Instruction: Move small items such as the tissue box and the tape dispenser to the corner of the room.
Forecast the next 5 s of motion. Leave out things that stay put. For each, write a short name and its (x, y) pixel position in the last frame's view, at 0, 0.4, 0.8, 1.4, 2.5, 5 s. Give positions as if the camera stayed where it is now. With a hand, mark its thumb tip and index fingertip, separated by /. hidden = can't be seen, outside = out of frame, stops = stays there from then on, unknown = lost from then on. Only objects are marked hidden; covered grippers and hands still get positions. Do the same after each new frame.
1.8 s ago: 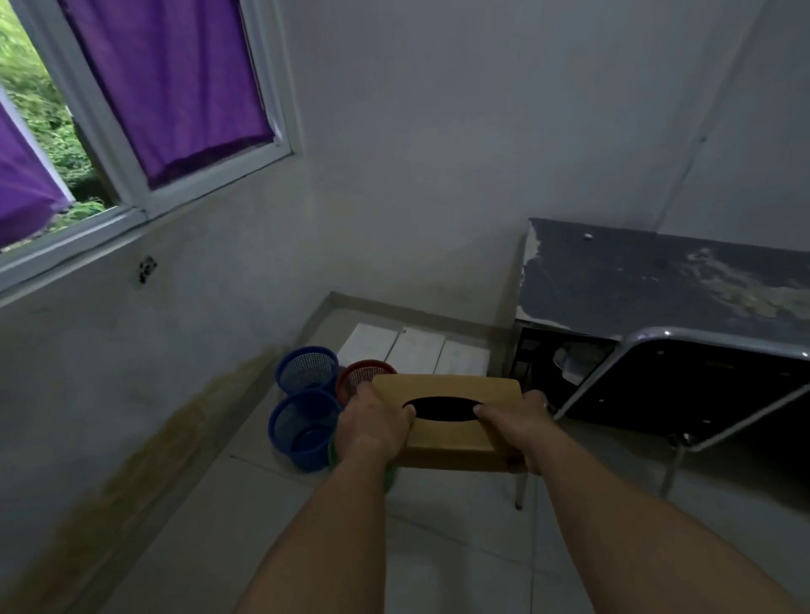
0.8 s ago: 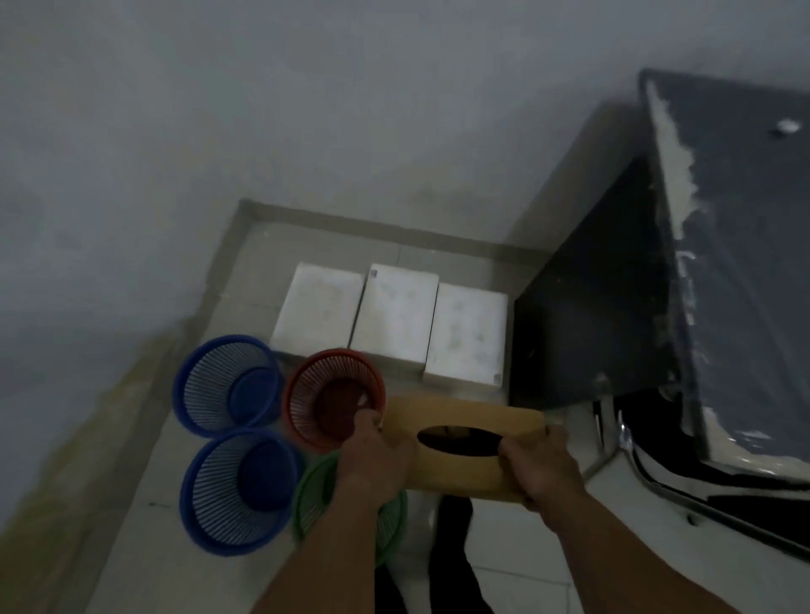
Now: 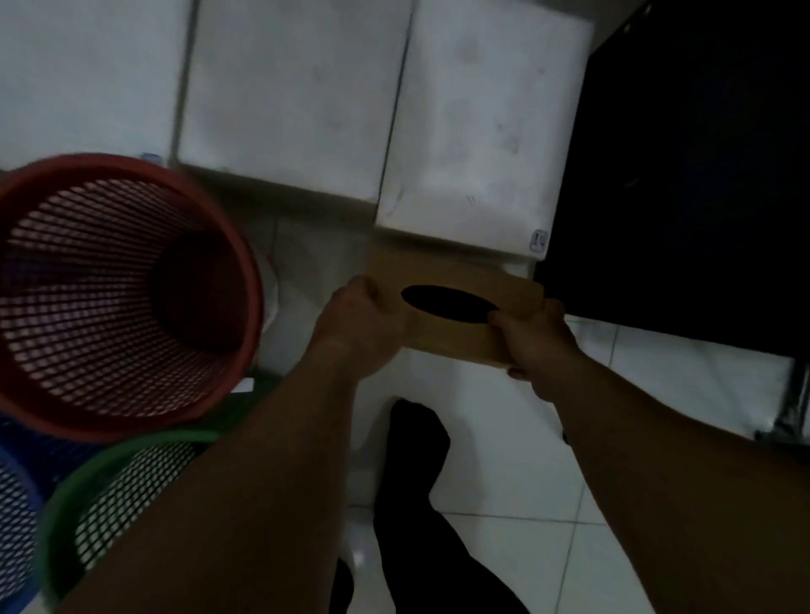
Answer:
left hand: (412, 307)/(383, 290) (418, 335)/(403, 307) unknown

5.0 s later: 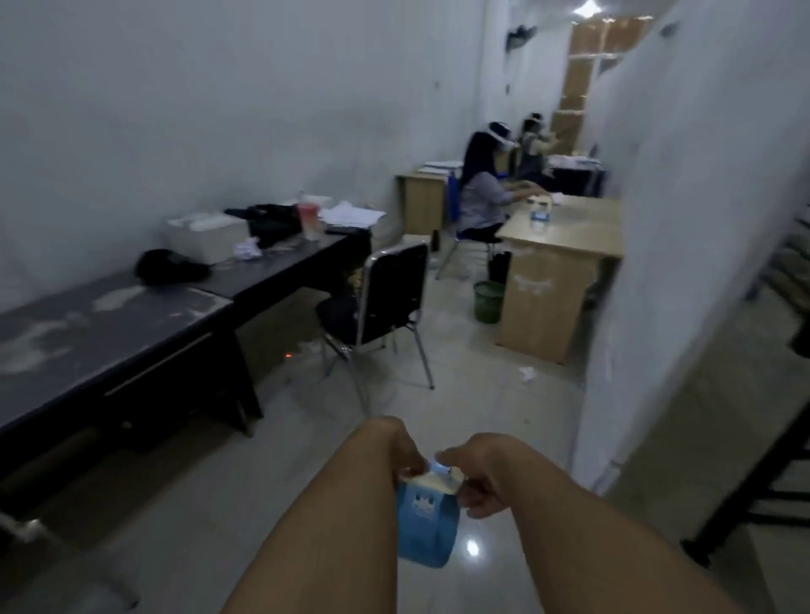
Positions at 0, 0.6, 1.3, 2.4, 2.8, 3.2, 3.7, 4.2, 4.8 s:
blue and cream tape dispenser: (428, 516) outside outside outside outside outside stops
left hand: (384, 466)/(362, 470) outside unknown
right hand: (437, 459)/(452, 486) outside outside outside outside outside outside outside outside

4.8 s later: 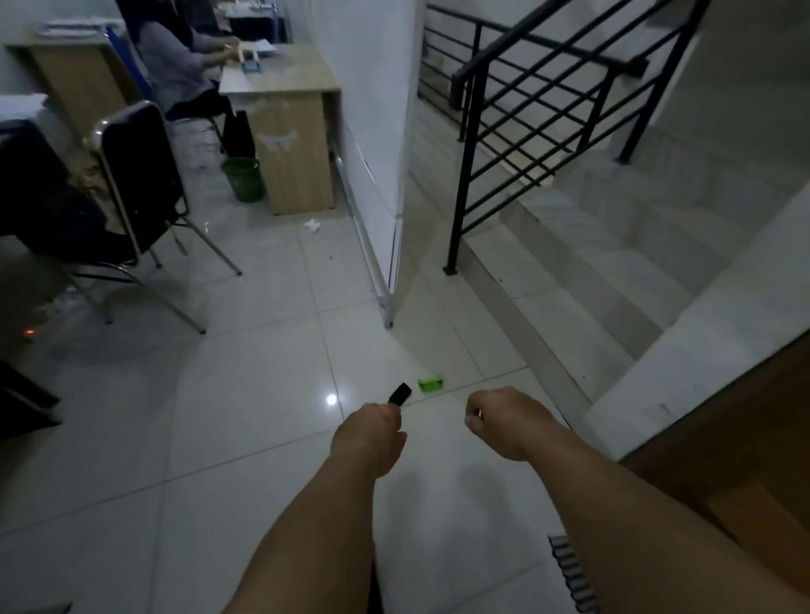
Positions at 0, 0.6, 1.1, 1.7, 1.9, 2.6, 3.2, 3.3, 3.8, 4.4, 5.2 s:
small black stapler: (400, 395) (400, 395) (400, 395) (405, 393) (403, 384) (346, 264) outside outside outside hidden outside
small green stapler: (430, 384) (430, 384) (430, 384) (427, 384) (424, 378) (355, 259) (149, 505) outside outside outside outside
left hand: (406, 427)/(397, 416) (400, 314)/(392, 316) (409, 356)/(403, 355) (400, 396)/(397, 392) (400, 386)/(397, 384) (339, 258)/(338, 262) outside outside outside unknown
right hand: (469, 413)/(470, 418) (443, 309)/(443, 315) (428, 345)/(429, 347) (431, 382)/(425, 378) (430, 372)/(424, 369) (377, 245)/(356, 239) (144, 495)/(104, 503) outside outside unknown

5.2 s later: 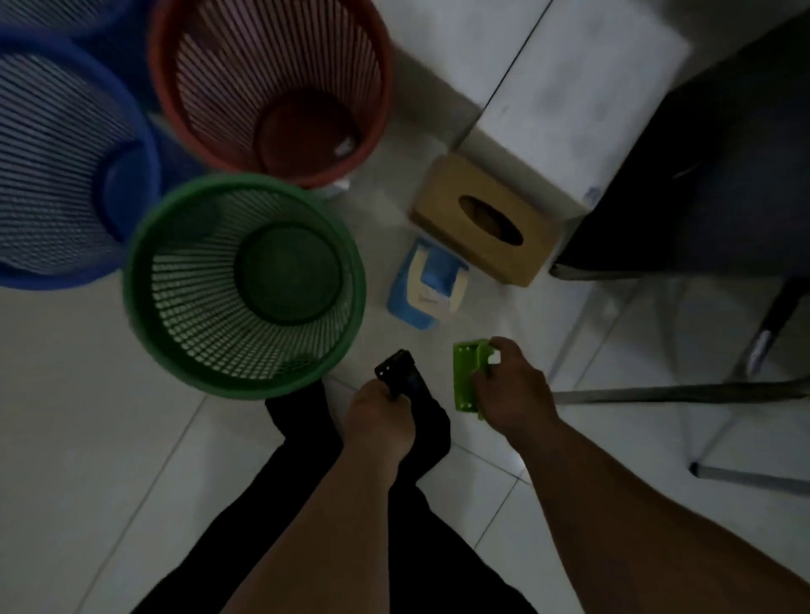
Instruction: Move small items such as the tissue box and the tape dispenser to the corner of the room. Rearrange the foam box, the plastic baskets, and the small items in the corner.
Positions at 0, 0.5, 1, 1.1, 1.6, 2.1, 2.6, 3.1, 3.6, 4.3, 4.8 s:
small black stapler: (399, 375) (402, 343) (402, 345) (402, 345) (402, 345) (402, 345) (402, 345) (402, 345) (402, 345) (402, 345) hidden
small green stapler: (471, 376) (451, 353) (447, 343) (453, 338) stops
white foam box: (580, 95) (580, 95) (580, 95) (580, 95) (580, 95) (580, 95) (580, 95) (580, 95) (580, 95) (591, 85) (643, 40)
left hand: (397, 399)/(392, 405) (400, 356)/(399, 353) (407, 373)/(404, 366) (413, 380)/(418, 385) unknown
right hand: (475, 370)/(489, 339) (452, 342)/(466, 319) (442, 347)/(453, 336) (427, 348)/(438, 337) unknown

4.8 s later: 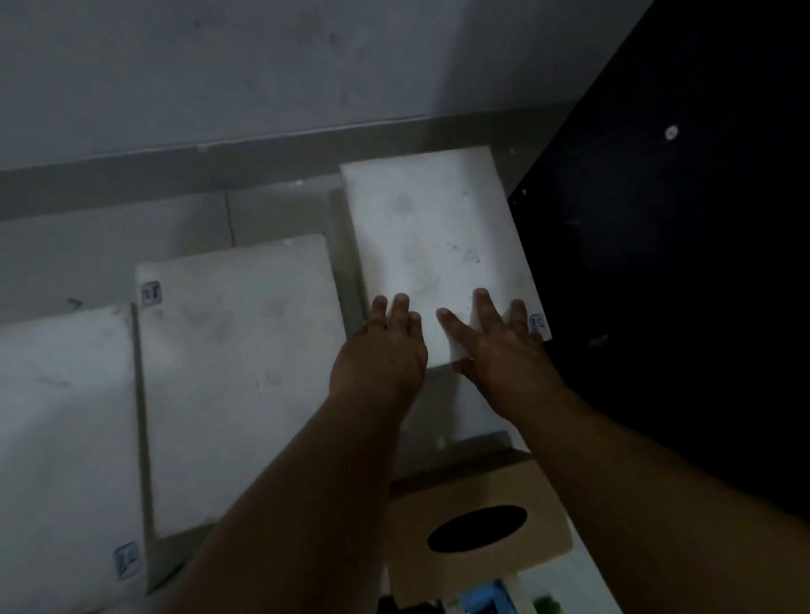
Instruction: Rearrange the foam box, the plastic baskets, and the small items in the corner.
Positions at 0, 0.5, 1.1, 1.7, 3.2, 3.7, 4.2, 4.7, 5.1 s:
white foam box: (443, 253) (444, 194) (450, 186) stops
white foam box: (240, 380) (240, 380) (240, 380) (253, 368) (282, 220) stops
white foam box: (66, 456) (66, 456) (66, 456) (66, 456) (66, 456) (67, 434) (11, 376) (95, 132) (365, 189)
left hand: (389, 372)/(413, 298) (418, 262)/(424, 228) (315, 377)/(297, 299) (243, 498)/(243, 410) (145, 410)/(124, 318) (37, 544)/outside outside outside (315, 272)/(280, 204)
right hand: (455, 360)/(442, 302) (458, 287)/(444, 237) (338, 392)/(338, 330) (304, 492)/(264, 430) (214, 370)/(233, 323) (68, 557)/(79, 448) outside (65, 192)/(84, 156) (410, 233)/(412, 216)

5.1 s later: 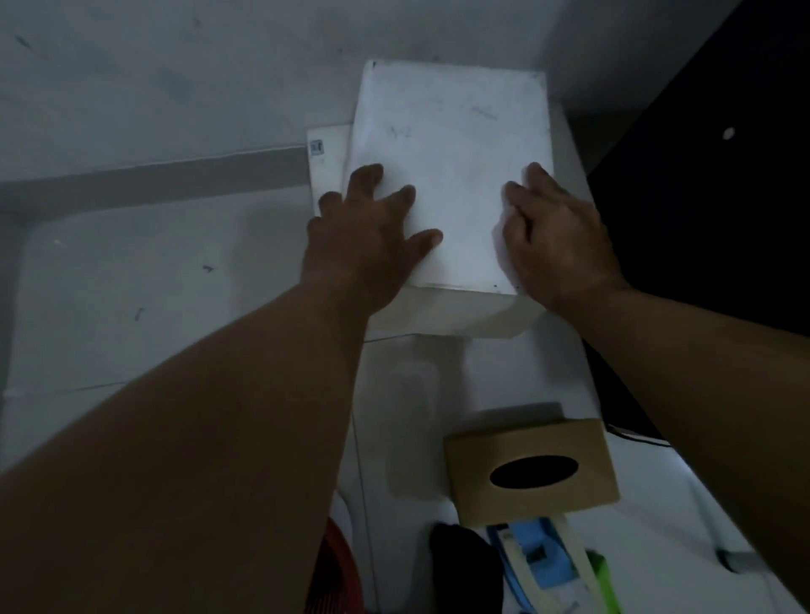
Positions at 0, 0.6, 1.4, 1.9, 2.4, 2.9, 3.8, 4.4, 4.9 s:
white foam box: (449, 180) (475, 176) (543, 141) (543, 128) (571, 125) (571, 125) (571, 125) (571, 125) hidden
red plastic basket: (334, 570) (334, 570) (334, 570) (334, 570) (334, 570) (271, 604) (176, 200) (198, 176) (79, 232)
left hand: (434, 232)/(407, 183) (455, 305)/(448, 191) (553, 246)/(539, 152) (547, 234)/(542, 140) (321, 394)/(312, 331) (217, 534)/(222, 484) (116, 262)/(115, 257) (168, 222)/(116, 201) outside
right hand: (508, 204)/(502, 196) (469, 236)/(488, 189) (567, 188)/(573, 146) (570, 166)/(571, 128) (384, 402)/(397, 370) (296, 554)/(305, 521) (292, 201)/(284, 186) (295, 157)/(312, 137) outside

